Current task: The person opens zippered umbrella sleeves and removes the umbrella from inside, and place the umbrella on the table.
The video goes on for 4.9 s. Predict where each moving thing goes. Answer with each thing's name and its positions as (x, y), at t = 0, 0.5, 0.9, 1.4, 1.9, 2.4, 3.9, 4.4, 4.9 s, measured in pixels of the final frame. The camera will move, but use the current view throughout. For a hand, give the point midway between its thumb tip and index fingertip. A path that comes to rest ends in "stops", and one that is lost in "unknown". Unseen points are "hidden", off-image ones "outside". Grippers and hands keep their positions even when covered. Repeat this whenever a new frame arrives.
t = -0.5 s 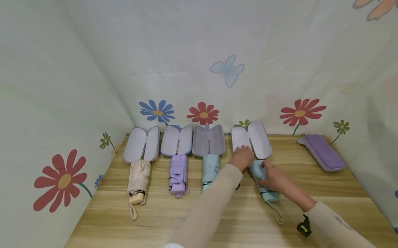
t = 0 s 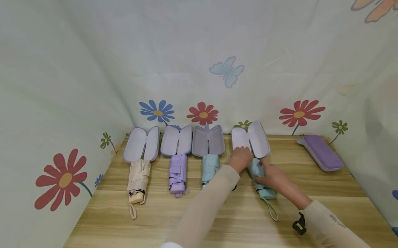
teal folded umbrella: (262, 178) (261, 179) (260, 179) (250, 178) stops
umbrella case with white lining: (251, 142) (250, 142) (250, 142) (242, 141) stops
left hand: (245, 153) (244, 153) (243, 154) (235, 155) (240, 154) (256, 158) (321, 187) (336, 180) (336, 176)
right hand: (251, 170) (251, 170) (249, 170) (241, 168) (258, 161) (276, 158) (337, 167) (343, 167) (350, 168)

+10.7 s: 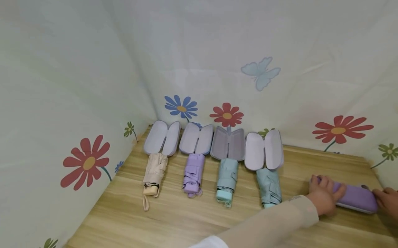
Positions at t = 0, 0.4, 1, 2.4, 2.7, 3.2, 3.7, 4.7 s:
purple zippered umbrella case: (346, 196) (342, 192) (341, 190) (336, 189) (334, 189) (333, 186) (334, 186) (330, 186)

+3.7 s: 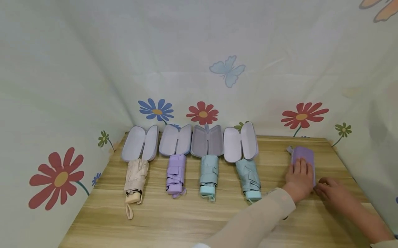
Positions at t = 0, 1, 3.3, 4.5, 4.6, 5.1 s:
purple zippered umbrella case: (303, 167) (300, 167) (298, 165) (297, 167) stops
left hand: (304, 174) (305, 170) (290, 164) stops
right hand: (308, 185) (320, 177) (297, 175) (327, 180) (329, 179) (317, 174)

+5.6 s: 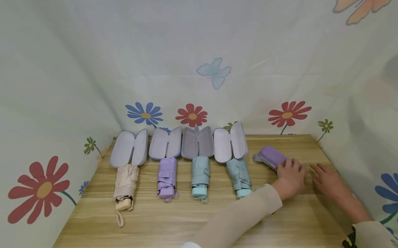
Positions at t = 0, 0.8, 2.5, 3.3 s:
purple zippered umbrella case: (280, 162) (280, 158) (271, 158) (273, 157)
left hand: (298, 175) (290, 171) unknown
right hand: (306, 170) (300, 171) (289, 172) (292, 165)

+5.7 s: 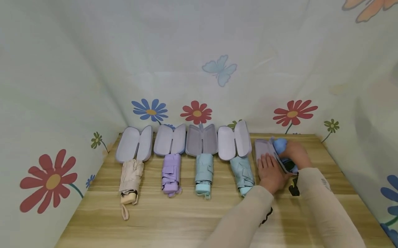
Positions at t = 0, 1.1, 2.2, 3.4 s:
blue folded umbrella: (285, 154) (289, 154) hidden (290, 191)

